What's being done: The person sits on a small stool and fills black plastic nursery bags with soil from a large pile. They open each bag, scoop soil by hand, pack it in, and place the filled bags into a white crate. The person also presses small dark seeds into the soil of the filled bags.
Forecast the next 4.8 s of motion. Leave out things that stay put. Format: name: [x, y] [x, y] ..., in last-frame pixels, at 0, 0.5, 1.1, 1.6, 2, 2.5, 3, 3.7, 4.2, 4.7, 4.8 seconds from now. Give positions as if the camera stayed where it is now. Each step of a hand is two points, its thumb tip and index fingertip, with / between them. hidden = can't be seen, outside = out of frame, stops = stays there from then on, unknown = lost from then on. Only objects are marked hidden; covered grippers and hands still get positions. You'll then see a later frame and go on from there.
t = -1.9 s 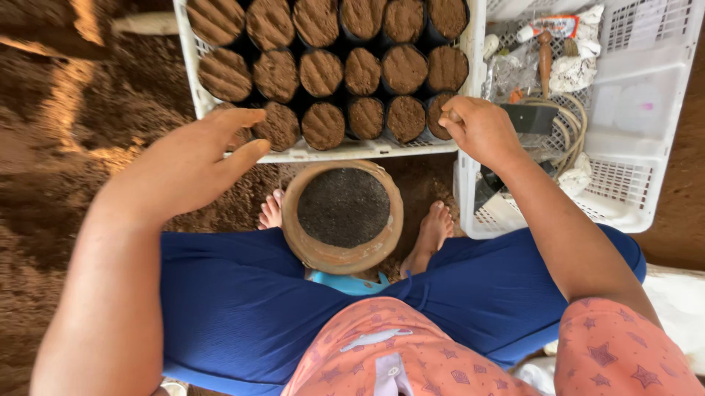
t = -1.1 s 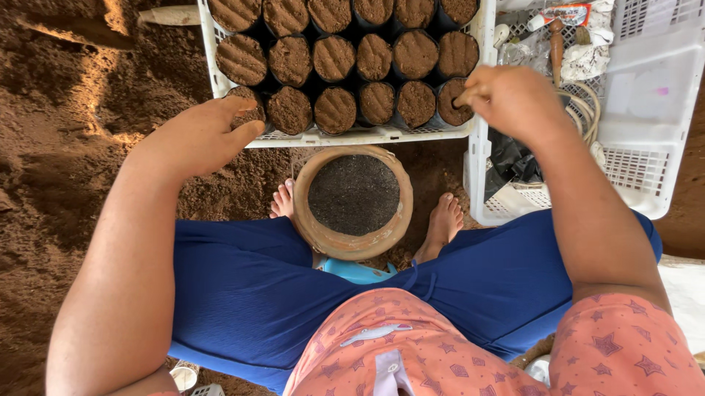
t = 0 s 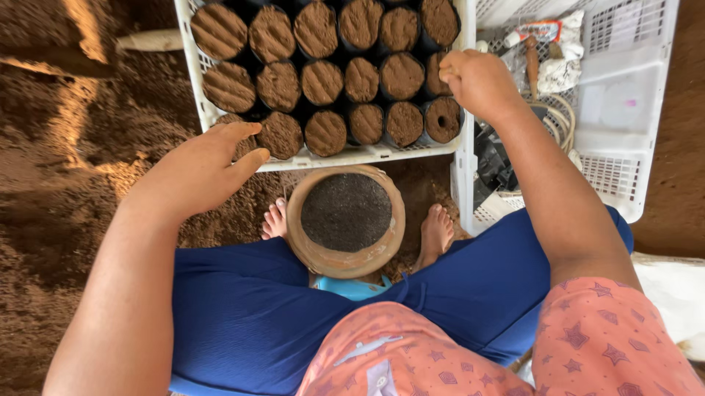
short wooden dibber stick: [446, 74] [462, 52] [439, 32] [437, 37] [451, 25] [473, 6] [466, 10] [450, 8] [438, 5] stops
left hand: [262, 155]/[251, 127] [265, 152]/[252, 122] [261, 149]/[243, 120] [262, 141]/[244, 107] [258, 140]/[239, 108] [262, 143]/[243, 106] [269, 146]/[250, 108] [294, 122]/[279, 91] [299, 118]/[283, 88] [305, 126]/[292, 87] [305, 124]/[291, 84]
right hand: [445, 77]/[447, 68] [475, 56]/[471, 48] [446, 35]/[446, 20] [435, 43]/[435, 33] [461, 26]/[456, 14] [479, 9]/outside [472, 9]/outside [477, 22]/[466, 26] [447, 4]/outside [435, 7]/[438, 2] [438, 6]/outside

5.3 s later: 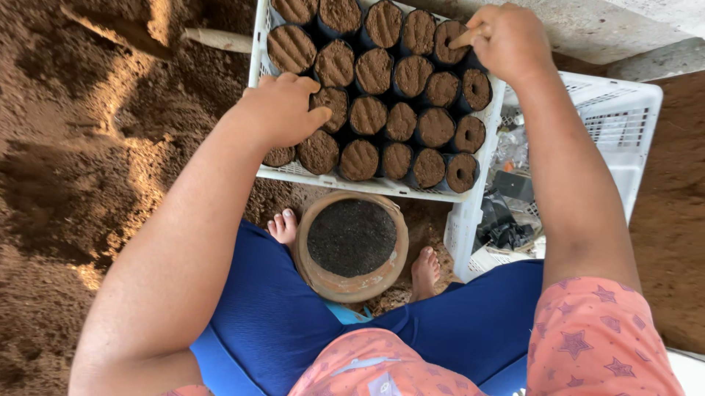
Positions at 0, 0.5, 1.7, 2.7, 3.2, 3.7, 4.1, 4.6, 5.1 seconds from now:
short wooden dibber stick: [467, 37] [462, 84] [453, 60] [437, 86] [480, 132] [486, 124] [482, 121] [461, 131] [461, 131]
left hand: [325, 113]/[310, 81] [335, 119]/[322, 86] [286, 89]/[266, 57] [295, 92]/[279, 59] [315, 95]/[302, 62] [353, 106]/[346, 70] [366, 120]/[358, 82] [370, 126]/[367, 90] [372, 123]/[367, 85]
right hand: [477, 38]/[477, 26] [480, 77]/[481, 65] [444, 51]/[445, 44] [431, 81]/[427, 80] [477, 129]/[482, 119] [473, 150]/[476, 142] [473, 154]/[480, 145] [478, 141]/[476, 136] [474, 135]/[481, 133]

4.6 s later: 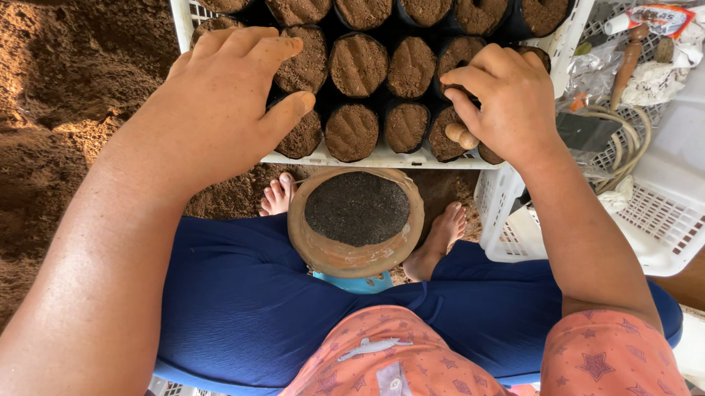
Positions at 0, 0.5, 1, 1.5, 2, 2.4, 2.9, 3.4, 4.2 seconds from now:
short wooden dibber stick: [460, 135] [460, 135] [460, 135] [421, 125] [383, 114] [361, 128] [363, 131] [385, 105] [419, 66]
right hand: [456, 92]/[454, 86] [451, 84]/[461, 82] [433, 114]/[452, 89] [416, 98]/[416, 94] [414, 82]/[419, 59] [391, 98]/[396, 80] [384, 92]/[389, 79] [391, 85]/[385, 80] [420, 46]/[425, 33]

